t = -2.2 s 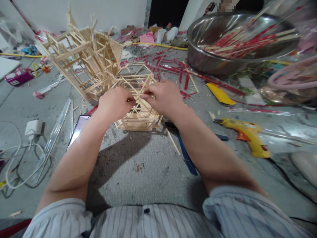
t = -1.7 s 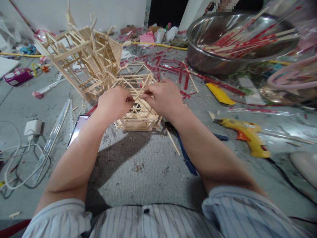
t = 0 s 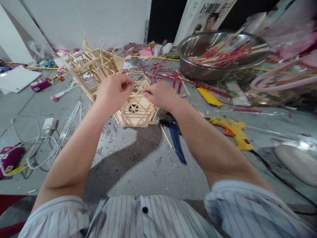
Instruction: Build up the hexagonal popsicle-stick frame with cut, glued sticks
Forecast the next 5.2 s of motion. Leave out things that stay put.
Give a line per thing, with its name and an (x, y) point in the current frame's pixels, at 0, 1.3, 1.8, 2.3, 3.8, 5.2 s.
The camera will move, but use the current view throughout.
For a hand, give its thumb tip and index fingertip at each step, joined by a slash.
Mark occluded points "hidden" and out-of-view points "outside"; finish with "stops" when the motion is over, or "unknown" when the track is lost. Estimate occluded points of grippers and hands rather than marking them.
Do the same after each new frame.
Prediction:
hexagonal wooden stick frame: (136, 106) (144, 113) (143, 112) (141, 111) (141, 111) (142, 109)
short wooden stick: (166, 136) hidden (174, 133) (152, 100) (153, 118) (167, 122)
left hand: (130, 86)/(132, 87) (134, 109)/(131, 108) (134, 104)/(134, 106) (139, 101)/(140, 104) (135, 107)/(135, 109) (135, 105)/(134, 108)
right hand: (146, 93)/(144, 97) (167, 134)/(166, 132) (176, 137)/(169, 136) (148, 107)/(147, 103) (150, 115)/(149, 121) (156, 117)/(160, 116)

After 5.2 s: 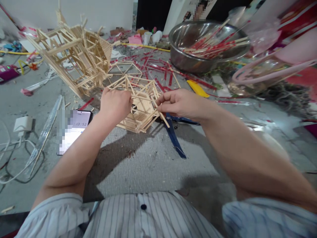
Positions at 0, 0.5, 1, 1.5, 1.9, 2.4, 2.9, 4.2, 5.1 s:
short wooden stick: (162, 116) (160, 129) (158, 140) (153, 138) (148, 146) (156, 147) (164, 151) (156, 147) (155, 145)
blue cutting pliers: (171, 126) (171, 126) (171, 126) (186, 127) (266, 139) (182, 140) (193, 141) (167, 137) (166, 135)
left hand: (127, 99)/(126, 102) (177, 144)/(181, 131) (147, 147)/(156, 139) (155, 143)/(154, 143) (153, 137)/(152, 143) (168, 152)/(150, 148) (168, 157)/(160, 155) (156, 154)/(154, 149) (155, 152)/(150, 148)
right hand: (151, 112)/(155, 110) (177, 149)/(177, 151) (173, 127)/(174, 125) (181, 127)/(188, 131) (288, 170)/(231, 138) (186, 144)/(178, 138) (180, 151)/(163, 146) (167, 143)/(162, 126) (167, 143)/(162, 126)

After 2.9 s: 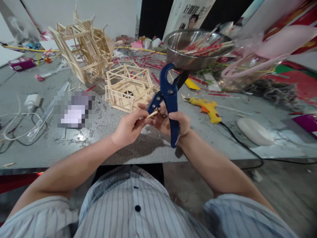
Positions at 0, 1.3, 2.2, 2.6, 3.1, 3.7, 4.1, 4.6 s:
short wooden stick: (149, 116) (142, 110) (142, 111) (140, 111) (137, 110) (138, 110) (137, 109) hidden
blue cutting pliers: (168, 96) (155, 110) (155, 111) (154, 111) (152, 110) stops
left hand: (152, 119)/(146, 122) (140, 112)/(142, 116) (140, 113)/(139, 117) (141, 113)/(139, 116) (139, 110)/(141, 111) (139, 112)/(144, 111) (140, 110)/(141, 112) (137, 110)/(139, 113)
right hand: (162, 114)/(150, 116) (157, 121)/(153, 105) (157, 122)/(153, 107) (156, 124)/(151, 109) (153, 122)/(150, 110) (153, 122)/(149, 108) (152, 122)/(149, 112) (151, 123)/(150, 109)

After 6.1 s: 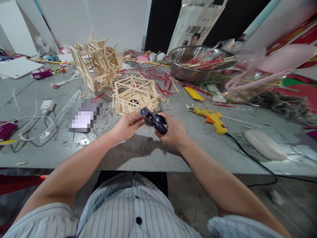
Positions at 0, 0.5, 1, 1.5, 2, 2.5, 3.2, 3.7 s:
short wooden stick: (140, 119) (141, 120) (140, 122) (140, 121) (143, 119) (139, 121) (141, 119) (139, 103)
blue cutting pliers: (155, 120) (155, 120) (155, 123) (154, 122) (157, 117) (177, 104) (172, 118) (168, 122)
left hand: (149, 122)/(151, 123) (153, 123)/(146, 128) (150, 123)/(141, 129) (149, 124)/(139, 129) (149, 120)/(143, 123) (145, 118)/(144, 117) (147, 115)/(138, 115) (146, 95)/(134, 100)
right hand: (156, 131)/(154, 117) (157, 131)/(153, 116) (157, 133)/(153, 119) (156, 133)/(153, 120) (157, 129)/(156, 122) (167, 111)/(181, 103) (164, 118)/(178, 111) (146, 100)/(146, 99)

